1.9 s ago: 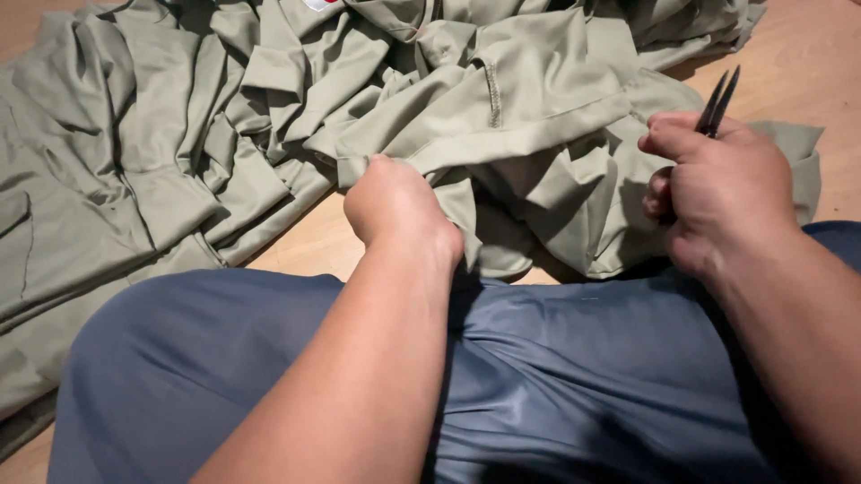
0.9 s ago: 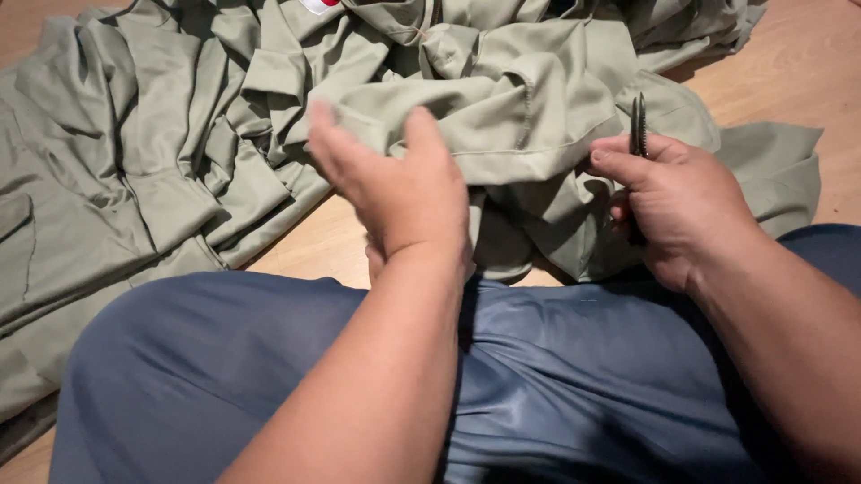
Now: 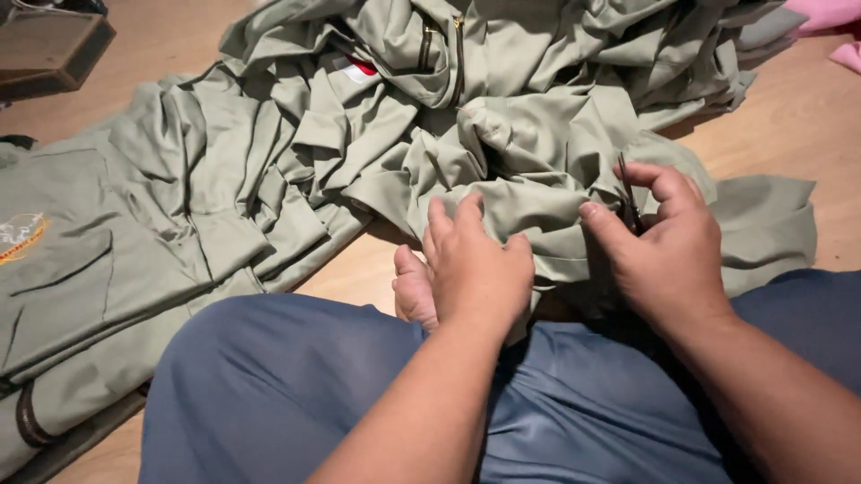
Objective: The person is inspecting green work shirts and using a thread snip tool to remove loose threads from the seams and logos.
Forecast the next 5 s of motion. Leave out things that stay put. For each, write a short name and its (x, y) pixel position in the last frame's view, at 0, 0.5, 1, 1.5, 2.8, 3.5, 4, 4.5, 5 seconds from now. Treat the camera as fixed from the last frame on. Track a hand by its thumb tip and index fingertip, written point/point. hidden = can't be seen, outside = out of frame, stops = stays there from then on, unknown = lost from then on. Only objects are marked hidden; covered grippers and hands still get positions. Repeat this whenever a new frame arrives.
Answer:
black thread snips: (628, 202) (618, 209) (544, 221) (333, 228) (212, 257) (212, 232) (387, 191) (604, 185) (795, 149)
green work shirt: (545, 191) (546, 195) (513, 188) (729, 261) stops
green work shirt with logo: (101, 229) (101, 229) (101, 229) (101, 229) outside outside (43, 266) (245, 227) (387, 206)
left hand: (517, 239)/(475, 198) (502, 227)/(482, 204) (455, 234)/(436, 211) (281, 263)/(270, 252) (147, 308)/(144, 322) (132, 297)/(148, 309) (134, 289)/(158, 308) (187, 296)/(202, 269) (219, 326)/(218, 307)
right hand: (592, 207)/(621, 172) (591, 221)/(608, 182) (523, 235)/(521, 206) (320, 257)/(318, 242) (191, 284)/(208, 279) (190, 261)/(206, 257) (338, 230)/(344, 223) (568, 204)/(577, 201) (730, 170)/(729, 171)

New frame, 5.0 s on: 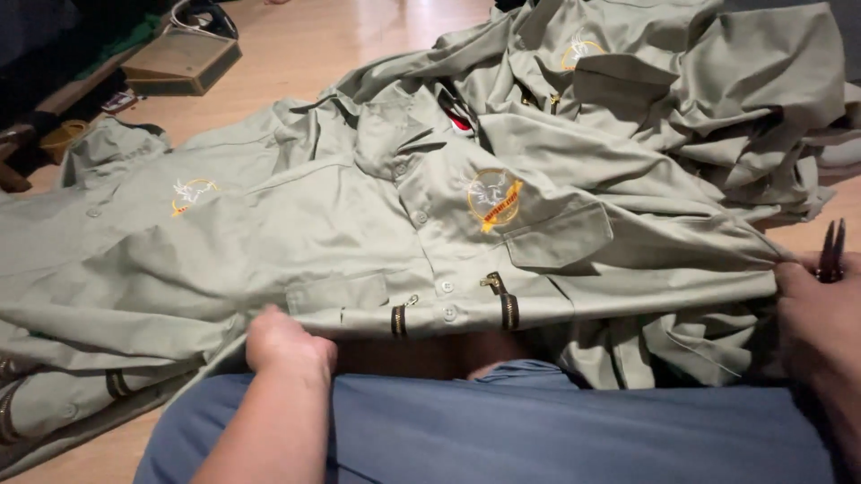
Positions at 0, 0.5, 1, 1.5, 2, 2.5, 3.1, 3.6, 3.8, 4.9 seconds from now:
black thread snips: (831, 255) (677, 267) (520, 278) (532, 285) (497, 260) (492, 262) (509, 285) (517, 313) (511, 319) (496, 318)
green work shirt with logo: (457, 235) (459, 242) (448, 241) (450, 236) (442, 250) (439, 245) (440, 247) (455, 244) (455, 246) (452, 250)
left hand: (282, 313)/(284, 295) (430, 339)/(433, 341) (429, 285)/(453, 281) (401, 269)/(412, 283) (461, 285)/(443, 281) (425, 277)/(436, 287) (459, 294)/(455, 306) (463, 298)/(466, 319) (461, 293)/(465, 314) (466, 290)/(469, 306)
right hand: (767, 264)/(767, 264) (605, 273)/(611, 230) (503, 301)/(496, 286) (487, 278)/(491, 260) (473, 275)/(472, 286) (483, 276)/(483, 254) (499, 311)/(488, 301) (514, 337)/(510, 286) (512, 348)/(513, 303) (504, 338)/(509, 318)

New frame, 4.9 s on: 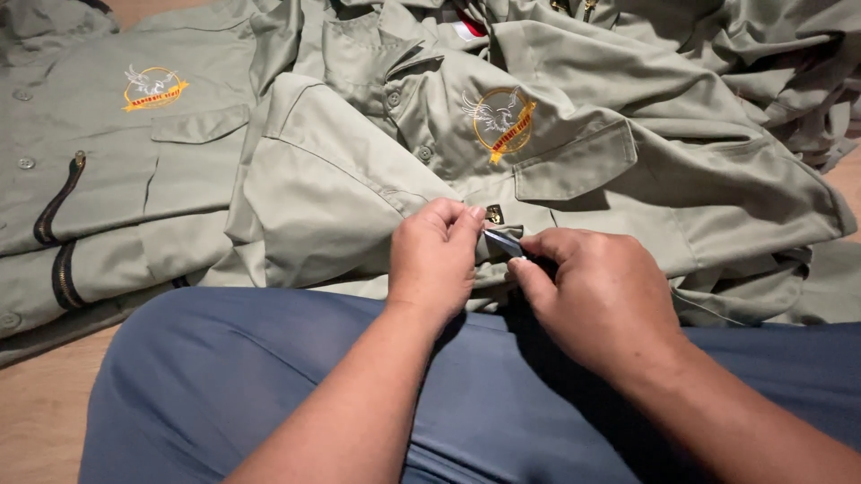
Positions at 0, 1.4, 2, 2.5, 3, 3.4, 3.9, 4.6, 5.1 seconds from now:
black thread snips: (511, 245) (579, 177) (558, 176) (566, 181) (573, 195) (600, 184) (610, 168) (703, 67) (593, 157)
green work shirt with logo: (471, 161) (479, 163) (476, 153) (474, 156) (484, 159) (479, 157) (480, 157) (477, 159) (501, 161)
left hand: (478, 213)/(480, 232) (445, 203)/(451, 199) (525, 218)/(524, 211) (395, 180)/(409, 186) (419, 182)/(412, 183) (413, 162)/(434, 191) (472, 209)/(474, 214) (457, 214)/(456, 219) (474, 137)/(466, 148)
right hand: (519, 266)/(525, 246) (556, 201)/(557, 181) (531, 217)/(540, 228) (540, 224)/(549, 229) (550, 233)/(554, 240) (564, 209)/(564, 213) (573, 189)/(572, 192) (641, 76)/(647, 87) (543, 171)/(546, 172)

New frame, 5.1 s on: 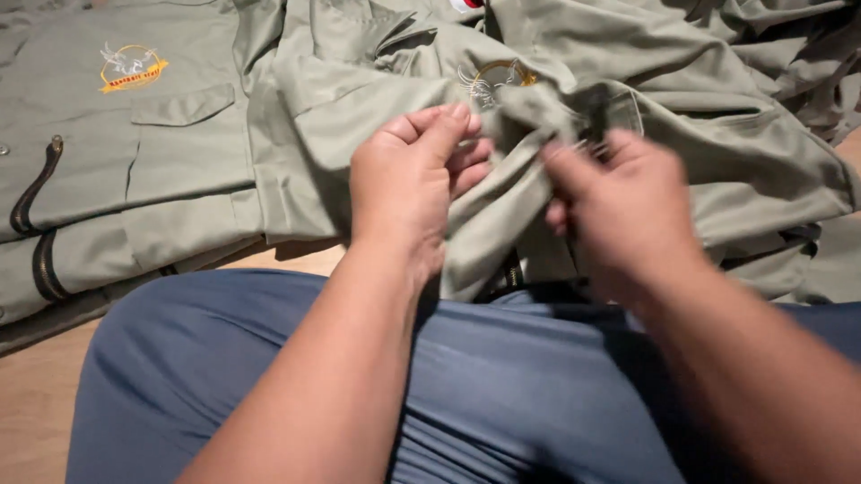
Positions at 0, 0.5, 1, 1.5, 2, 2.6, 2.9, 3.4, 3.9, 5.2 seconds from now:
black thread snips: (596, 134) (648, 126) (634, 151) (654, 152) (692, 139) (716, 91) (714, 98) (752, 83) (631, 184) (694, 127)
green work shirt with logo: (498, 141) (500, 138) (511, 132) (538, 123) (596, 109) (598, 96) (572, 118) (574, 118) (557, 136) (539, 147)
left hand: (469, 115)/(460, 127) (545, 221)/(537, 225) (500, 160)/(494, 162) (514, 125)/(509, 126) (585, 114)/(558, 118) (564, 67)/(566, 59) (466, 71)/(451, 64) (471, 61)/(489, 63) (501, 201)/(496, 199) (470, 186)/(364, 139)
right hand: (543, 151)/(545, 152) (595, 128)/(599, 147) (576, 171)/(577, 173) (591, 206)/(613, 143) (624, 158)/(651, 178) (649, 149)/(647, 111) (637, 123)/(645, 113) (680, 89)/(647, 86) (582, 202)/(584, 189) (629, 131)/(664, 123)

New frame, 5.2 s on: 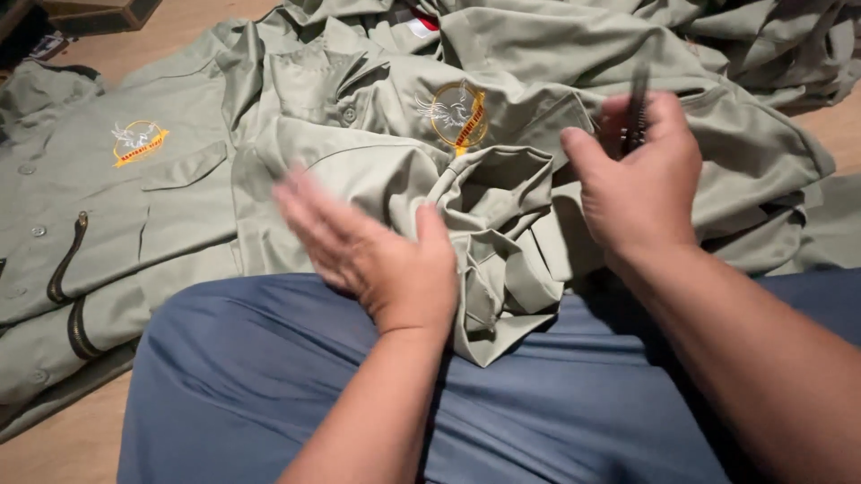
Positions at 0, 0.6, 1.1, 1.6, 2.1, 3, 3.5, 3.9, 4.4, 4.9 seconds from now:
black thread snips: (635, 118) (617, 141) (614, 158) (607, 162) (620, 147) (723, 122) (718, 126) (673, 155) (615, 201) (626, 159)
green work shirt with logo: (484, 161) (537, 159) (512, 165) (551, 156) (528, 168) (503, 163) (514, 165) (505, 170) (532, 181) (541, 162)
left hand: (429, 207)/(315, 180) (535, 145)/(533, 125) (458, 137)/(477, 147) (531, 149)/(528, 165) (491, 134)/(512, 155) (533, 177)/(520, 231) (499, 177)/(499, 181) (468, 232)/(478, 241) (517, 118)/(450, 98) (530, 191)/(537, 187)
right hand: (574, 131)/(607, 118) (571, 151)/(590, 160) (572, 172)/(593, 182) (566, 182)/(585, 193) (597, 168)/(605, 133) (694, 136)/(681, 110) (671, 136)/(677, 132) (655, 168)/(655, 107) (586, 247)/(567, 230) (587, 165)/(610, 129)

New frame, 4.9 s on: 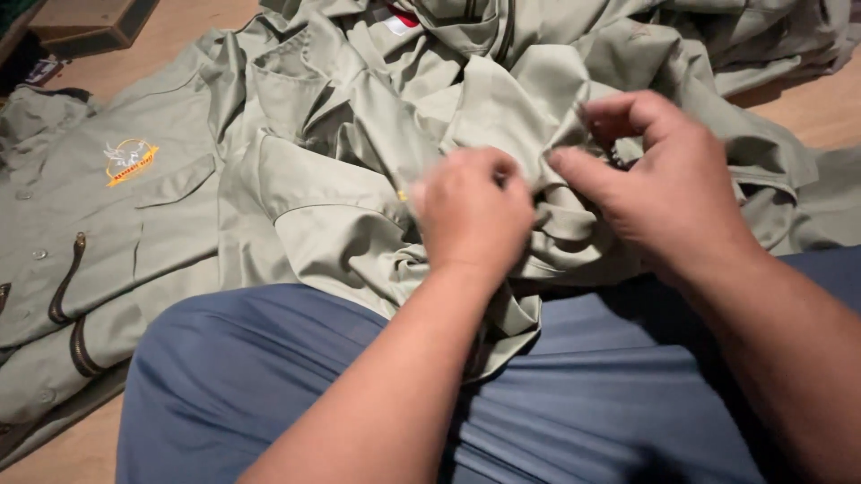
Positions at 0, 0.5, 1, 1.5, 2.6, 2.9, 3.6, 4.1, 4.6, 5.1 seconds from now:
black thread snips: (603, 145) (610, 115) (684, 73) (717, 73) (690, 105) (700, 103) (707, 102) (726, 85) (699, 77) (664, 133)
green work shirt with logo: (518, 155) (489, 186) (532, 201) (607, 246) (566, 242) (570, 240) (572, 248) (562, 244) (565, 238) (550, 235)
left hand: (509, 184)/(518, 179) (439, 204)/(468, 168) (621, 353)/(622, 341) (592, 108)/(566, 99) (525, 108)/(523, 112) (423, 106)/(443, 128) (529, 102)/(537, 115) (483, 58)/(473, 166) (426, 113)/(442, 115) (413, 120)/(427, 124)
right hand: (562, 154)/(585, 116) (565, 121)/(571, 106) (617, 84)/(690, 48) (641, 75)/(644, 80) (632, 108)/(645, 129) (643, 100)/(659, 125) (644, 94)/(668, 116) (657, 78)/(671, 97) (648, 106)/(689, 61) (580, 102)/(612, 88)

